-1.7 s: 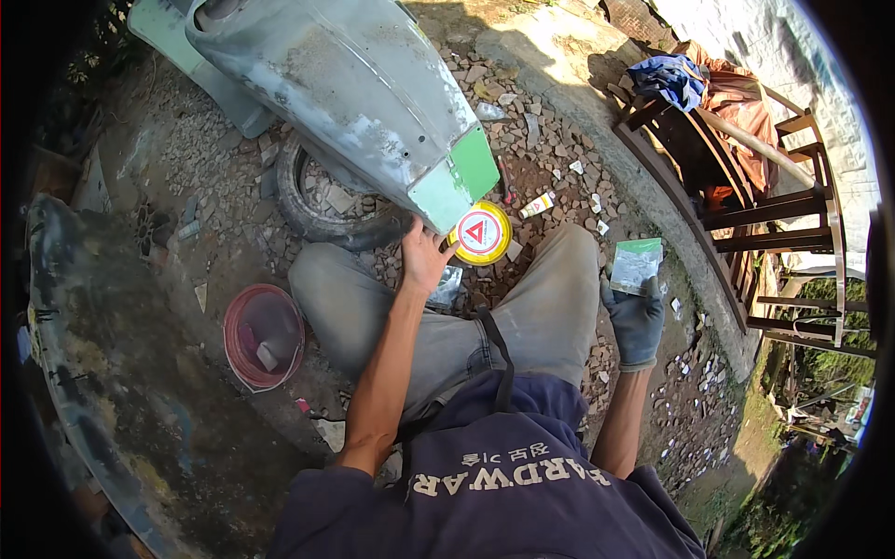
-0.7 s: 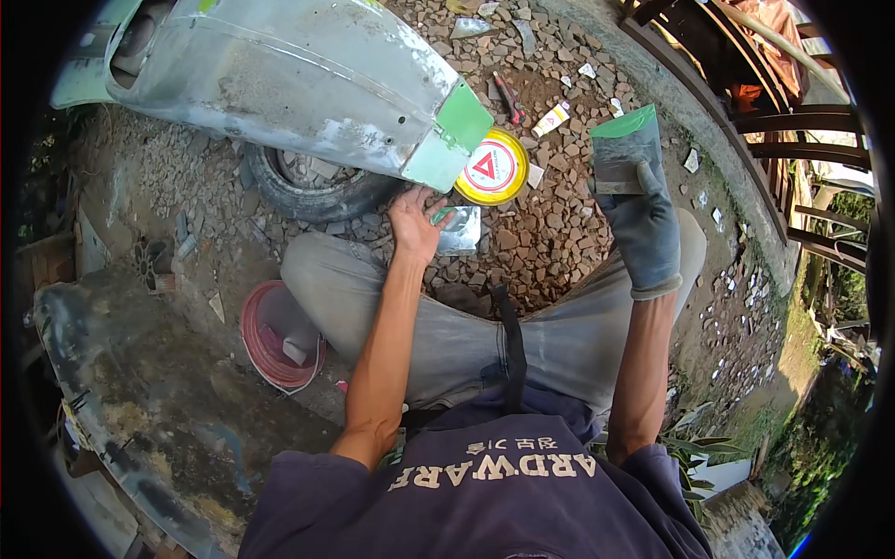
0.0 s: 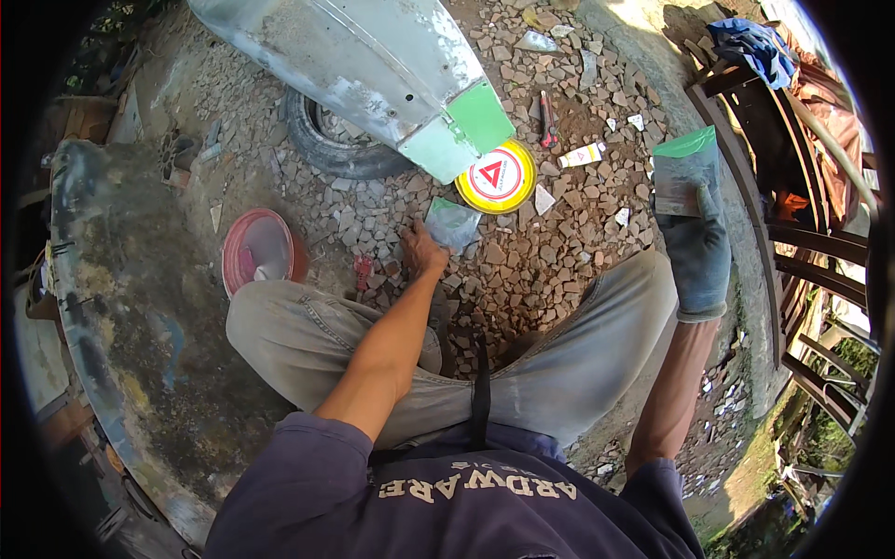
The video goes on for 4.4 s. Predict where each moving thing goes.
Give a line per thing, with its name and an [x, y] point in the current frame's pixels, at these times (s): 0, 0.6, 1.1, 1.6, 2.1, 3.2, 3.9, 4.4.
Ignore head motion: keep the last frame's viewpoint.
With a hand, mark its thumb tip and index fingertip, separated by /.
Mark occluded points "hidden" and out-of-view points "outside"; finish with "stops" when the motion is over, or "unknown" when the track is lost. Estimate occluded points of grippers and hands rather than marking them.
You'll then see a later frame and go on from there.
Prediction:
small metal putty scraper with green filler: [685, 172] [639, 202] [503, 219] [442, 201] [411, 240] [504, 296] [508, 287] [562, 285]
wide shiny metal mixing plate: [452, 225] [449, 237] [427, 262] [349, 206] [355, 243] [472, 313] [440, 334] [446, 315]
left hand: [453, 250]/[411, 217] [433, 255]/[415, 245] [438, 267]/[411, 235] [381, 248]/[373, 212] [377, 283]/[379, 242] [473, 285]/[461, 248] [428, 279]/[445, 260] [425, 274]/[437, 257]
right hand: [705, 197]/[696, 166] [657, 214]/[640, 184] [525, 219]/[508, 196] [460, 193]/[456, 174] [438, 232]/[430, 200] [509, 306]/[505, 277] [541, 320]/[513, 299] [596, 309]/[579, 288]

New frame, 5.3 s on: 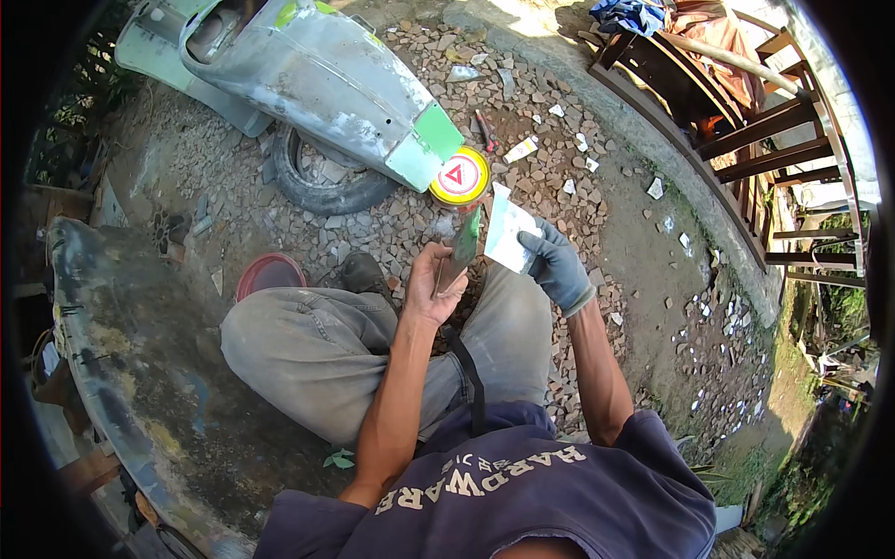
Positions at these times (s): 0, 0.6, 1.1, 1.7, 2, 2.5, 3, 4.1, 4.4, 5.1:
small metal putty scraper with green filler: [510, 235] [519, 249] [501, 243] [477, 241] [506, 220] [515, 231] [536, 236] [562, 236] [584, 258] [570, 268]
wide shiny metal mixing plate: [461, 250] [445, 245] [454, 236] [455, 270] [445, 254] [475, 254] [484, 250] [460, 215] [484, 194] [478, 188]
left hand: [443, 245]/[452, 250] [425, 245]/[429, 245] [447, 253]/[435, 233] [453, 272]/[444, 246] [434, 267]/[427, 252] [448, 250]/[457, 232] [455, 251]/[463, 227] [447, 228]/[436, 208] [461, 194]/[459, 180] [457, 188]/[449, 181]
right hand: [522, 236]/[512, 222] [538, 253]/[528, 240] [514, 243]/[510, 240] [491, 239]/[484, 230] [523, 231]/[519, 211] [527, 251]/[517, 230] [561, 251]/[548, 233] [577, 256]/[567, 231] [600, 273]/[593, 253] [582, 276]/[574, 255]

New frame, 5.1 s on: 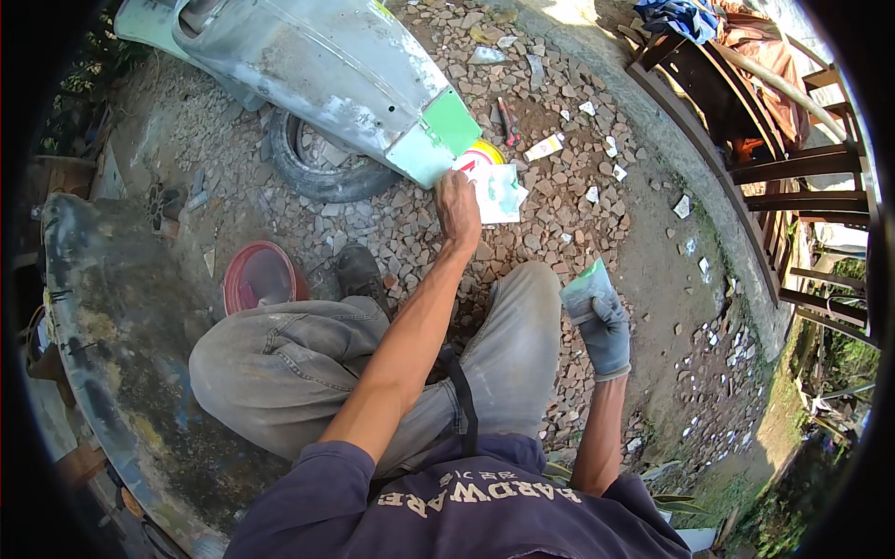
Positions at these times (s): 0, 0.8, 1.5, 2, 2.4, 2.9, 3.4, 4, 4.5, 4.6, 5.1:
small metal putty scraper with green filler: [586, 291] [573, 256] [451, 126] [425, 91] [402, 101] [500, 91] [492, 28] [460, 5] [401, 43] [423, 48] outside
wide shiny metal mixing plate: [495, 193] [433, 154] stops
grey scooter body panel with green patch: [327, 70] [335, 71] [289, 42] [274, 36] [273, 42] outside outside outside outside stops
left hand: [472, 185]/[464, 176] [346, 153]/[384, 164] [317, 123]/[365, 126] [315, 108]/[365, 114] [335, 97]/[382, 106] [335, 82]/[377, 91] [358, 64]/[383, 71] [350, 41]/[386, 53] [346, 39]/[386, 49] [344, 39]/[383, 49] [350, 43]/[390, 54]
right hand: [598, 303]/[593, 277] [583, 271]/[581, 243] [463, 159]/[464, 135] [439, 132]/[436, 104] [410, 144]/[406, 104] [493, 111]/[501, 86] [494, 52]/[502, 30] [468, 32]/[466, 6] [411, 92]/[413, 48] [429, 88]/[429, 46] [455, 14]/outside

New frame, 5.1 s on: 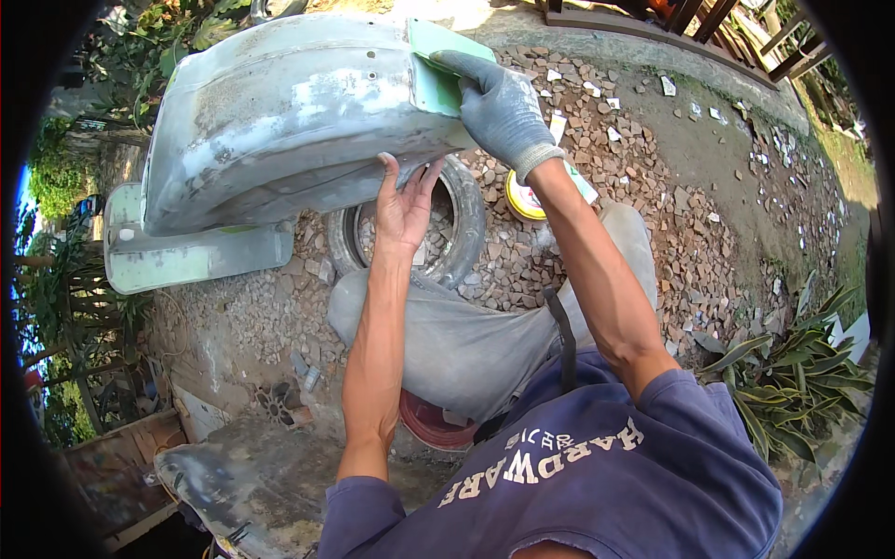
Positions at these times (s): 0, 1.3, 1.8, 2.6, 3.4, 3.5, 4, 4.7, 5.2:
small metal putty scraper with green filler: [438, 66] [434, 66] [435, 118] [451, 71] [511, 84] [496, 83] [483, 145] [471, 106] [480, 76]
right hand: [463, 81]/[437, 59] [466, 97]/[436, 65] [477, 157]/[447, 118] [479, 101]/[453, 72] [527, 99]/[509, 73] [514, 99]/[497, 76] [525, 171]/[503, 136] [505, 146]/[475, 106] [515, 103]/[492, 76]

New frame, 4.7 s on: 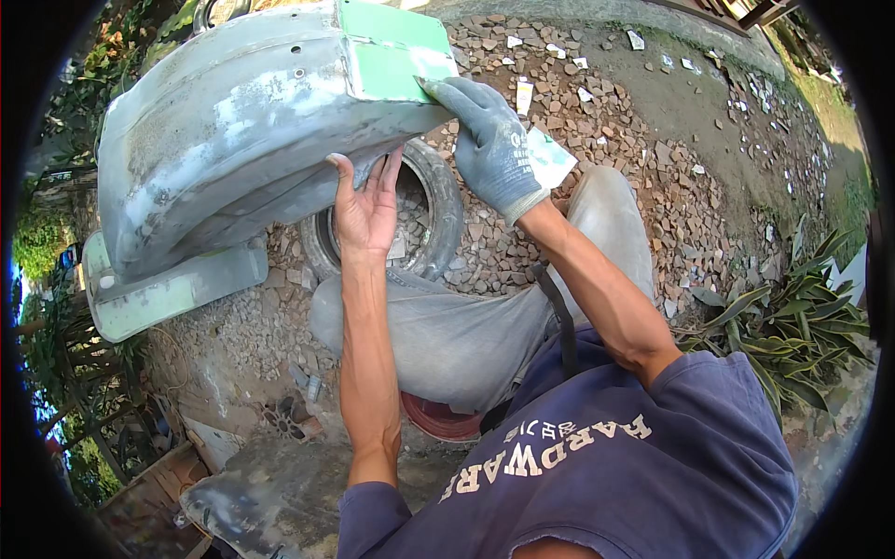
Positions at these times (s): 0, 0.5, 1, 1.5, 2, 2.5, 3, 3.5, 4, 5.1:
small metal putty scraper with green filler: [427, 87] [433, 53] [429, 103] [556, 136] [546, 153] [542, 175] [538, 114] [450, 56] [446, 94] [453, 112]
right hand: [471, 124]/[431, 87] [476, 76]/[446, 50] [480, 140]/[439, 103] [582, 149]/[560, 133] [566, 162]/[545, 147] [554, 171]/[537, 163] [559, 129]/[537, 97] [472, 71]/[452, 55] [478, 120]/[456, 95] [480, 152]/[458, 116]

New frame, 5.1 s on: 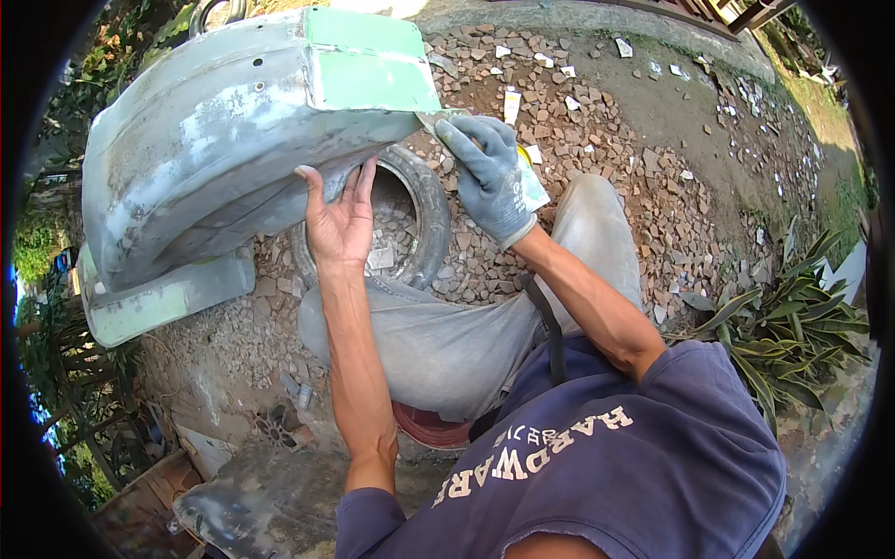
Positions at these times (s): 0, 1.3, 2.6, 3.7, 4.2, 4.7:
small metal putty scraper with green filler: [436, 123] [424, 116] [427, 106] [424, 90] [430, 64] [403, 67]
right hand: [464, 162]/[441, 128] [470, 151]/[431, 112] [466, 145]/[430, 107] [464, 131]/[427, 90] [468, 92]/[438, 64] [437, 96]/[405, 65]

